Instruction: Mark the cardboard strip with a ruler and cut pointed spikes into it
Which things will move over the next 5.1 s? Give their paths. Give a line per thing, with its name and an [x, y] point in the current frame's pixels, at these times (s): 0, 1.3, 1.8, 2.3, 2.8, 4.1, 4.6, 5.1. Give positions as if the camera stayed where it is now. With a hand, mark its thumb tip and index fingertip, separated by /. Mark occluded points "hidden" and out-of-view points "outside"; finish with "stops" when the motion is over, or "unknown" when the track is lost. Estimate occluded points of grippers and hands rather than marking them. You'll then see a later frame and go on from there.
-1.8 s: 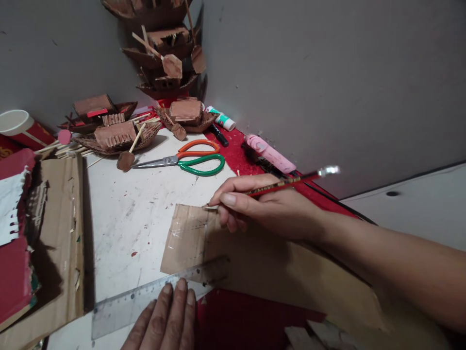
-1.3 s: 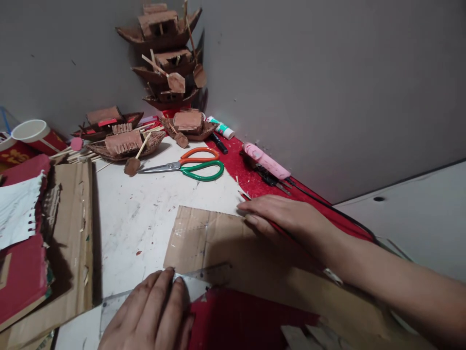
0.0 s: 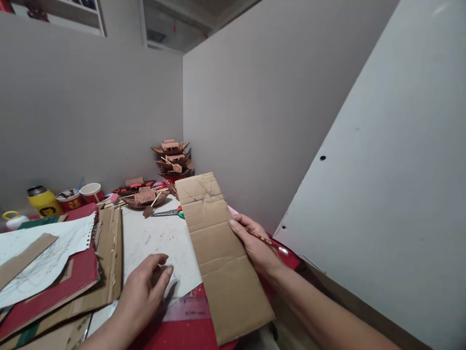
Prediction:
marked brown cardboard strip: [221, 251] [233, 301] [231, 295] [230, 282] [231, 279] [241, 276] stops
red pencil: [264, 239] [266, 272] [262, 268] [257, 248] [258, 250] [257, 233] [257, 234] [257, 238]
left hand: [171, 268]/[171, 265] [187, 233]/[188, 224] [183, 235]/[187, 230] [202, 248]/[205, 253] [202, 251]/[206, 252] [203, 277]/[200, 291] [208, 256]/[203, 263] [213, 267]/[206, 276]
right hand: [228, 220]/[229, 226] [230, 249]/[224, 259] [229, 245]/[224, 256] [229, 230]/[225, 238] [231, 231]/[227, 237] [227, 226]/[228, 232] [228, 226]/[229, 234] [226, 231]/[227, 236]

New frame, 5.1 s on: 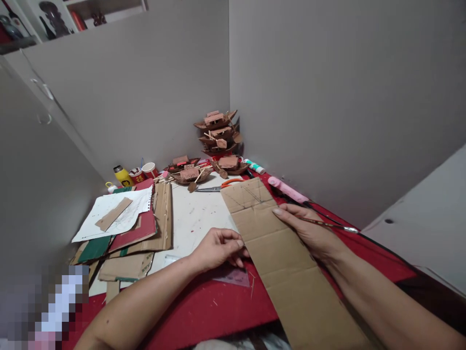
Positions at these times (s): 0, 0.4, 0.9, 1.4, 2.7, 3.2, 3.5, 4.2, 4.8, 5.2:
marked brown cardboard strip: [284, 261] [276, 253] [275, 248] [270, 244] [273, 245] stops
red pencil: [320, 224] [318, 222] [329, 226] [325, 227] [336, 228] [336, 225] [337, 225] [336, 226] [334, 224] [335, 222]
left hand: [250, 242]/[244, 249] [254, 243]/[249, 252] [249, 233]/[246, 249] [245, 231]/[240, 246] [255, 240]/[250, 252] stops
right hand: [272, 210]/[275, 216] [274, 210]/[272, 214] [282, 220]/[265, 214] [281, 225]/[266, 221] [285, 221]/[270, 221] [286, 213]/[280, 217] [286, 212]/[281, 220] [286, 212]/[278, 220] stops

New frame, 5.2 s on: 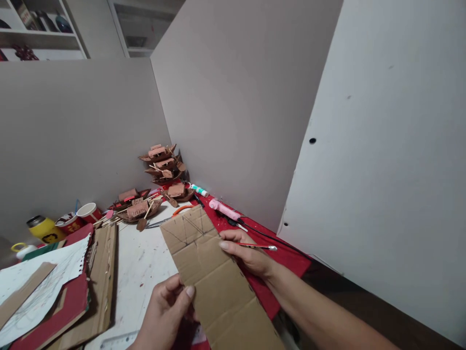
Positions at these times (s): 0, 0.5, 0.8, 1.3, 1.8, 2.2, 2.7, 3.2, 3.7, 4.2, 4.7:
marked brown cardboard strip: [217, 286] [217, 287] [216, 285] [215, 285] [216, 285] [216, 286] [218, 289] [218, 295] [226, 296] [235, 301] [227, 291]
red pencil: [253, 245] [257, 251] [257, 253] [258, 254] [258, 254] [257, 255] [257, 254] [255, 257] [267, 251] [252, 217] [235, 205]
left hand: [196, 286]/[199, 300] [198, 289]/[202, 298] [197, 285]/[201, 283] [217, 324]/[222, 346] [210, 314]/[212, 333] [203, 299]/[206, 319] [186, 279]/[189, 289] [156, 242]/[160, 242] [172, 231]/[168, 234] [179, 232]/[176, 235] [174, 229]/[172, 234]
right hand: [219, 243]/[215, 250] [220, 249]/[215, 253] [219, 250]/[214, 256] [218, 249]/[214, 253] [218, 249]/[214, 254] [219, 249]/[216, 254] [219, 250]/[214, 255] [217, 254]/[211, 257] [223, 247]/[216, 252] [210, 217]/[206, 217] [200, 212]/[199, 214]

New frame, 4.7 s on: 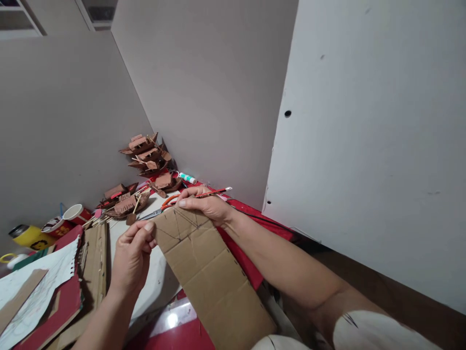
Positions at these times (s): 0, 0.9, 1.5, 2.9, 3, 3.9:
marked brown cardboard strip: [208, 277] [206, 269] [178, 223] [130, 238] [130, 238] [86, 251]
red pencil: [208, 193] [217, 192] [238, 186] hidden hidden [97, 297]
left hand: [153, 225]/[153, 230] [160, 222]/[163, 229] [153, 279]/[147, 277] [86, 283]/[82, 268] [85, 283]/[82, 268] [3, 311]/outside
right hand: [178, 204]/[179, 206] [185, 186]/[188, 193] [221, 171]/[213, 178] [175, 203]/[173, 197] [177, 201]/[175, 195] unknown

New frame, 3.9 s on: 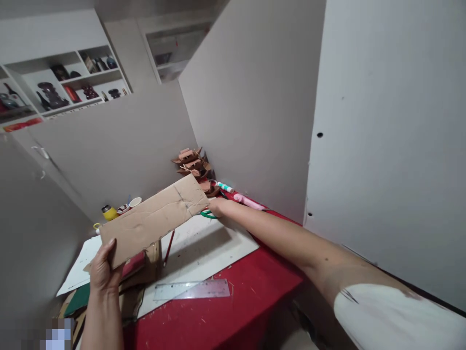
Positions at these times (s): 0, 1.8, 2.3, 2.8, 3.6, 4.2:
marked brown cardboard strip: [155, 221] [152, 205] [165, 202] [165, 184] [171, 177] [172, 177]
green and orange scissors: hidden [282, 276] [293, 329] [279, 308] [260, 279] [258, 279]
left hand: [118, 240]/[115, 236] [187, 230]/[184, 262] [220, 258]/[219, 256] [219, 236]/[220, 249] [220, 225]/[221, 233] [222, 225]/[223, 233]

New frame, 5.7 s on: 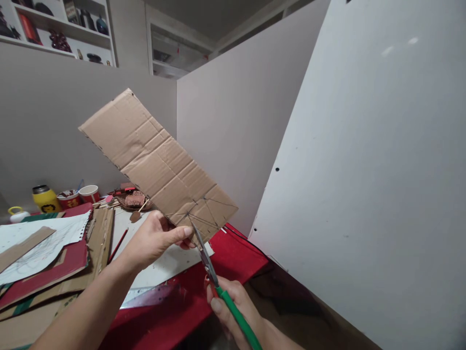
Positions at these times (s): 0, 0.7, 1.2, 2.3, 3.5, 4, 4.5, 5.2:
marked brown cardboard strip: [156, 167] [156, 167] [160, 174] [165, 179] [156, 178] [160, 179] [161, 179] [164, 181]
green and orange scissors: [218, 287] [220, 285] [219, 282] [219, 284] [236, 296] [234, 297] [232, 295] [236, 298]
left hand: [195, 227]/[192, 237] [197, 226]/[193, 241] [202, 232]/[195, 250] [199, 227]/[195, 246] [170, 222]/[171, 218] [173, 226]/[172, 225] [175, 227]/[168, 235] [176, 228]/[174, 231]
right hand: [207, 305]/[214, 307] [212, 296]/[211, 301] [212, 292]/[208, 296] [211, 290]/[210, 300] [237, 314]/[222, 308] [239, 316]/[220, 311] [232, 312]/[221, 308] [236, 315]/[230, 321]

